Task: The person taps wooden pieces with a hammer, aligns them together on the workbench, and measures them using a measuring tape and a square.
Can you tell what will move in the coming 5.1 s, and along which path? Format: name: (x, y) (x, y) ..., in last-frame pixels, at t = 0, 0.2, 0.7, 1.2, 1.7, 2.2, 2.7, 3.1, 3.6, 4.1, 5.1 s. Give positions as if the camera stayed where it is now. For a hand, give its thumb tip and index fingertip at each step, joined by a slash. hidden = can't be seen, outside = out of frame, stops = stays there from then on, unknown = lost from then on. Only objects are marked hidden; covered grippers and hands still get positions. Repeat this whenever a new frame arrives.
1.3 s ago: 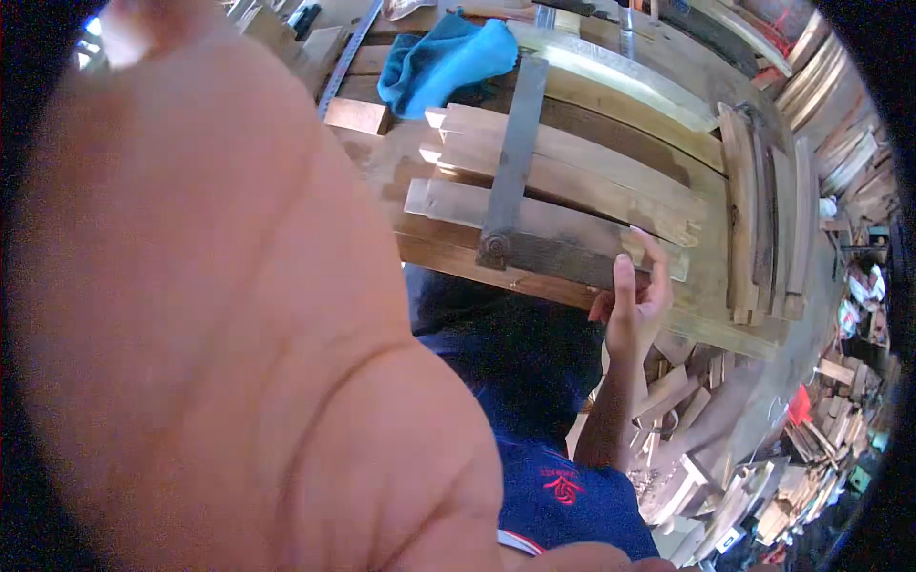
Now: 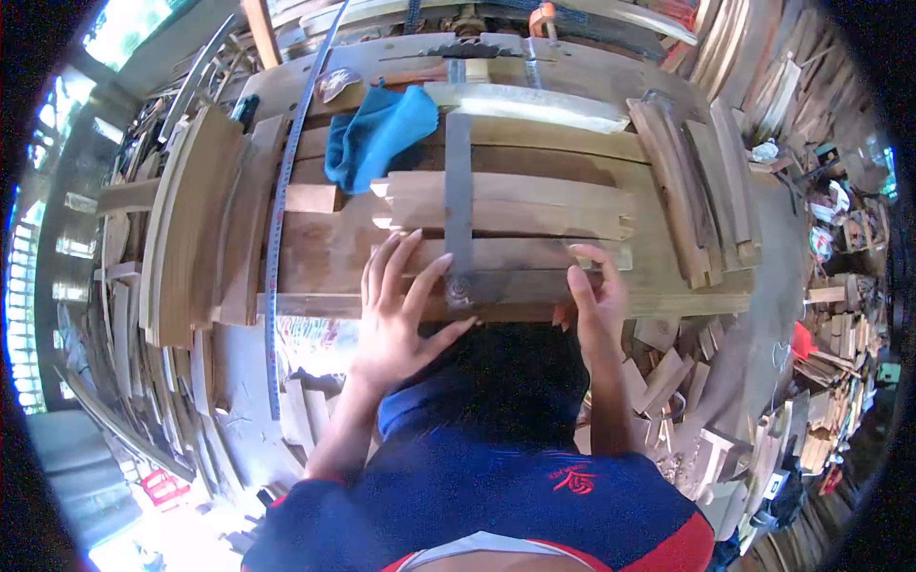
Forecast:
try square with dark handle and steel blade: (504, 286) (504, 284) (437, 310) (254, 233) (211, 244) (184, 251) (203, 259) stops
steel measuring tape strip: (286, 164) (286, 164) (286, 164) (286, 164) (262, 216) (256, 211) (261, 230) (302, 204) (591, 238) (590, 251) (581, 255)
left hand: (461, 315)/(445, 256) (460, 310)/(445, 252) (375, 313)/(332, 270) (280, 339)/(251, 329) (275, 346)/(260, 334) (267, 345)/(252, 328) (274, 349)/(253, 327) (291, 329)/(269, 303) (428, 285)/(434, 228) (411, 280)/(408, 233) (402, 263)/(396, 241)
right hand: (571, 271)/(572, 255) (571, 269)/(572, 251) (512, 293)/(509, 273) (240, 207)/(270, 213) (153, 264)/(180, 240) (192, 272)/(207, 249) (336, 246)/(344, 226) (436, 222)/(439, 199) (692, 203)/(670, 194) (687, 229)/(681, 235) (655, 234)/(651, 245)

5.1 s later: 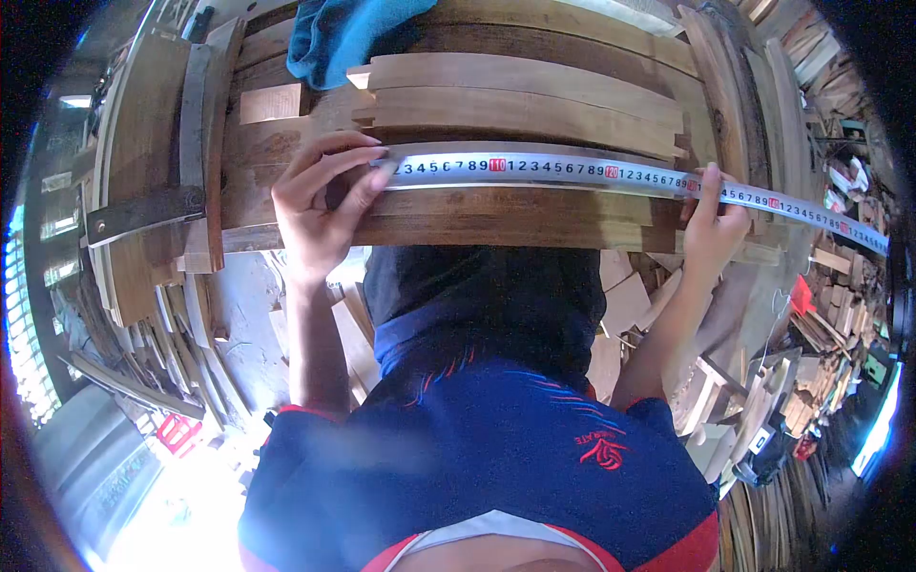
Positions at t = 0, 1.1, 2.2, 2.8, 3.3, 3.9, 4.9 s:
steel measuring tape strip: (623, 173) (619, 174) (616, 172) (613, 165) (612, 165) (626, 169) (663, 201)
left hand: (390, 175)/(380, 148) (375, 173)/(366, 152) (374, 171)/(366, 152) (375, 170)/(367, 150) (375, 171)/(365, 149) (376, 169)/(366, 149) (367, 163)/(360, 152)
right hand: (710, 165)/(700, 174) (704, 159)/(701, 155) (703, 159)/(701, 155) (702, 159)/(701, 155) (701, 160)/(701, 156) stops

